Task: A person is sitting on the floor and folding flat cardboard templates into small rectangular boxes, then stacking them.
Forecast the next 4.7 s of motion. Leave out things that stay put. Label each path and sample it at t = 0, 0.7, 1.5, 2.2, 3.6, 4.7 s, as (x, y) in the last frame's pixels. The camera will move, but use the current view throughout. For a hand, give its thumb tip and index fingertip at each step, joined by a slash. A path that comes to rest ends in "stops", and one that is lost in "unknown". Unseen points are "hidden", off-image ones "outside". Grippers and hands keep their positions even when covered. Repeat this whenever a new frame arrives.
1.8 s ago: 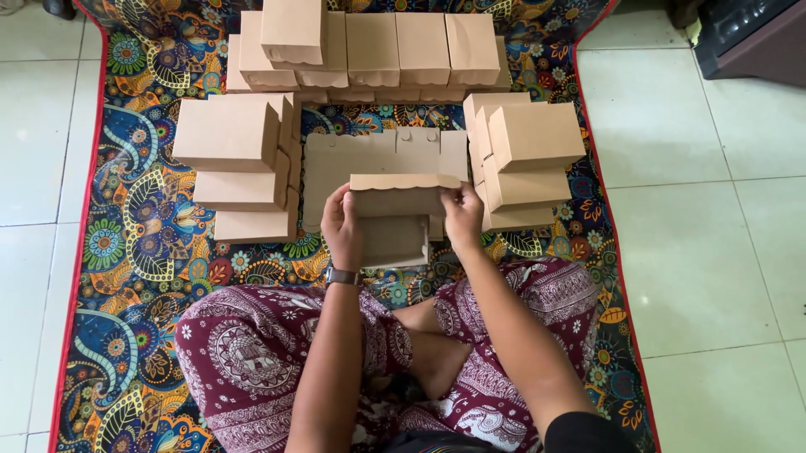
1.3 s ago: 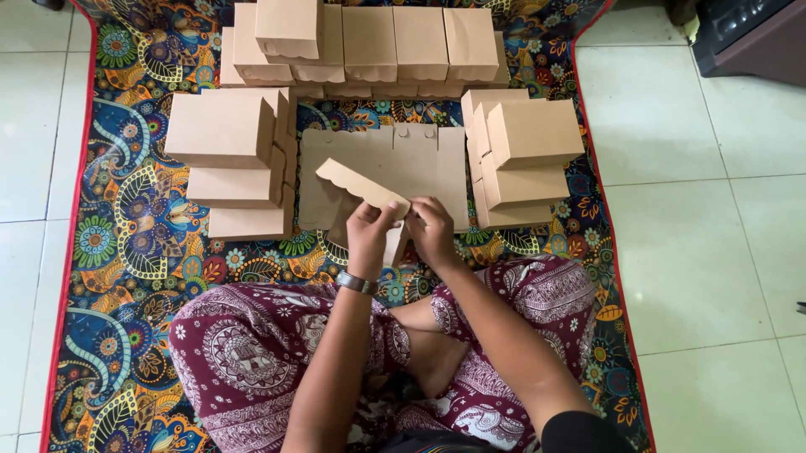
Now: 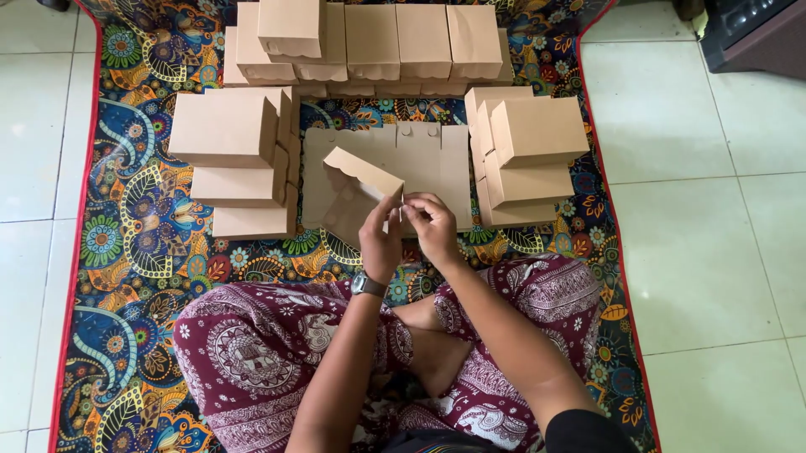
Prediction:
brown cardboard box with scalloped lid: (360, 198) (376, 195) (397, 197) (398, 200) (393, 177) (355, 22)
left hand: (395, 211)/(398, 199) (361, 205)/(359, 167) (354, 194)/(355, 169) (361, 195)/(353, 189) (358, 170)/(364, 155) (358, 160)/(352, 144)
right hand: (402, 207)/(400, 205) (403, 209)/(418, 181) (440, 187)/(433, 165) (429, 194)/(441, 190) (419, 191)/(426, 177) (377, 32)/(383, 28)

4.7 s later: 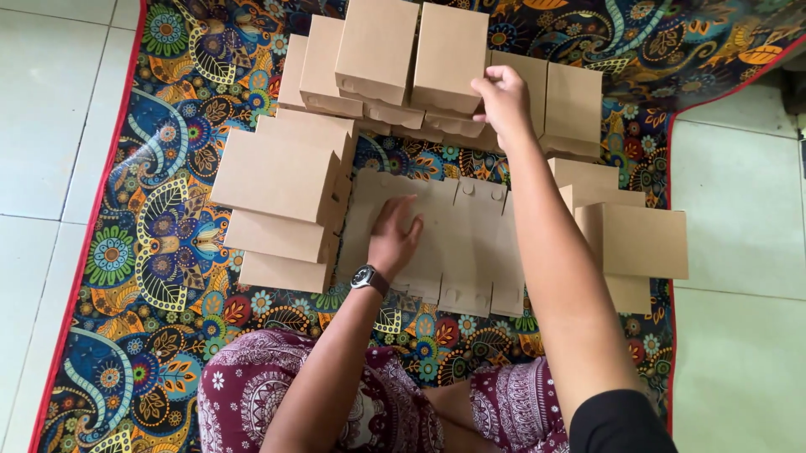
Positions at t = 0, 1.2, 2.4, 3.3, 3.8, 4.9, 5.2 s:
brown cardboard box with scalloped lid: (451, 57) (441, 51) (514, 131) stops
flat die-cut cardboard box template: (435, 243) (435, 243) (446, 258) (494, 293) (457, 251) (461, 258) (453, 251)
left hand: (418, 218)/(415, 198) (417, 220)/(414, 203) (420, 275)/(420, 272) (454, 275)/(451, 252) (401, 253)/(395, 238) (410, 299)/(424, 267) (409, 295)/(416, 259)
right hand: (477, 80)/(482, 72) (411, 88)/(406, 72) (474, 300)/(475, 300) (453, 301)/(451, 277) (522, 285)/(516, 268) (465, 319)/(458, 282) (462, 312)/(452, 284)

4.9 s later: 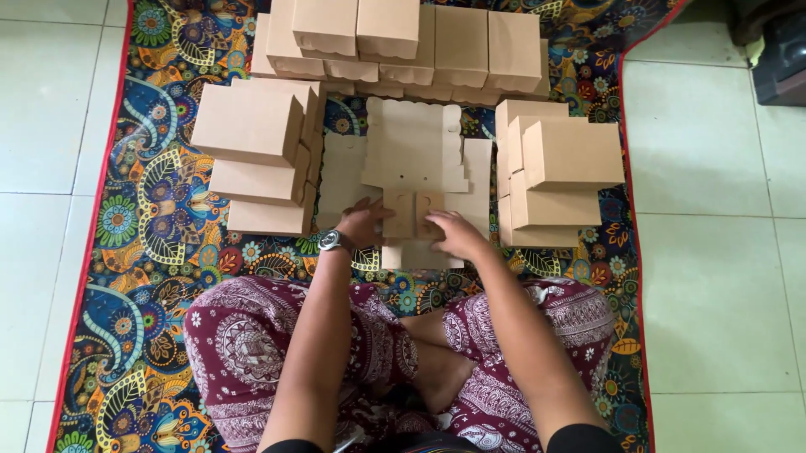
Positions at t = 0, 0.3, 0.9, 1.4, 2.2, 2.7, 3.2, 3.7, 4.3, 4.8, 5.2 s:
flat die-cut cardboard box template: (414, 184) (408, 182) (410, 180) (413, 188) (409, 205) (411, 214) (415, 211) (408, 234) stops
left hand: (386, 243)/(396, 214) (386, 243)/(388, 209) (389, 241)/(389, 207) (400, 223)/(392, 208) (383, 224)/(374, 192) (382, 228)/(383, 215) (386, 212)/(383, 203) (348, 210)/(346, 206) (379, 215)/(387, 210) (382, 209)/(364, 181) (386, 211)/(380, 173)
right hand: (431, 247)/(424, 218) (431, 245)/(420, 222) (429, 250)/(425, 213) (419, 230)/(429, 199) (466, 219)/(466, 200) (440, 230)/(431, 216) (443, 203)/(445, 199) (464, 219)/(465, 206) (440, 224)/(427, 204) (437, 215)/(451, 196) (439, 215)/(453, 180)

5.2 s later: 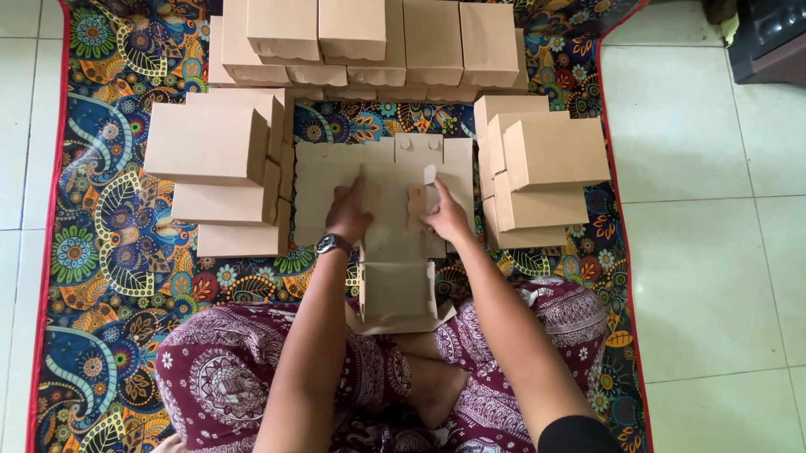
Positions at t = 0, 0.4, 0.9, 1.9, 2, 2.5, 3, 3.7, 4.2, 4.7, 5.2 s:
flat die-cut cardboard box template: (395, 248) (394, 251) (391, 226) (387, 199) (391, 195) (389, 197) (387, 197) (389, 181) (388, 209) (406, 225) (385, 214)
left hand: (368, 218)/(360, 178) (376, 216)/(366, 186) (342, 196)/(336, 167) (372, 276)/(366, 249) (368, 260)/(358, 255) (352, 246)/(364, 206) (376, 270)/(367, 211) (359, 210)/(312, 181) (379, 215)/(376, 201) (383, 227)/(380, 214) (367, 216)/(363, 206)
right hand: (425, 219)/(437, 182) (407, 218)/(418, 186) (439, 195)/(440, 175) (429, 275)/(421, 253) (432, 263)/(421, 255) (422, 241)/(408, 235) (421, 249)/(400, 230) (414, 221)/(413, 216) (407, 238)/(422, 217) (452, 201)/(459, 172) (416, 218)/(416, 194)

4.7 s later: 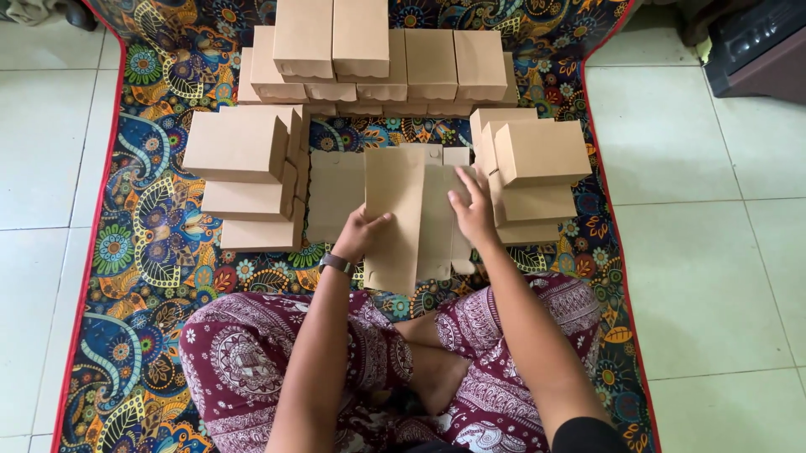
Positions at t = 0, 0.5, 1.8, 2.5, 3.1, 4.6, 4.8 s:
flat die-cut cardboard box template: (409, 216) (391, 209) (394, 205) (417, 222) (393, 210) (424, 182) (424, 183)
left hand: (389, 219)/(386, 209) (375, 211)/(372, 203) (393, 227)/(395, 212) (398, 234)/(398, 217) (373, 216)/(370, 212) (394, 227)/(380, 215) (394, 228)/(382, 217)
right hand: (450, 193)/(454, 166) (418, 210)/(419, 190) (407, 216)/(403, 200) (446, 194)/(454, 196) (452, 191)/(459, 186) (399, 233)/(406, 229) (403, 230)/(404, 227)

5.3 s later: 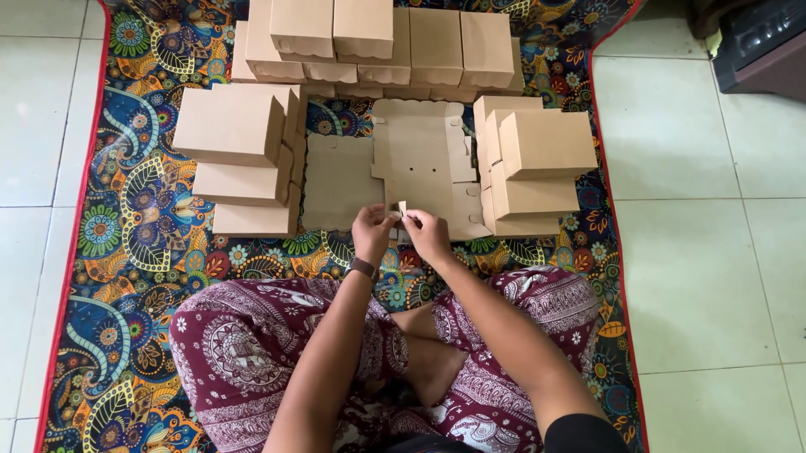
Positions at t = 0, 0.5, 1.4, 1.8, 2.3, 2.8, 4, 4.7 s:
flat die-cut cardboard box template: (426, 172) (424, 174) (422, 174) (394, 165) (388, 168) (392, 170) (387, 171) (385, 168)
left hand: (395, 217)/(383, 207) (396, 220)/(387, 209) (390, 222)/(385, 214) (349, 208)/(343, 187) (392, 210)/(392, 204) (407, 223)/(414, 210) (405, 236)/(415, 213) (352, 196)/(323, 191)
right hand: (404, 219)/(405, 214) (405, 223)/(397, 210) (406, 220)/(403, 214) (441, 206)/(457, 201) (429, 214)/(430, 213) (410, 216)/(424, 205) (468, 204)/(466, 201) (531, 193)/(530, 185)

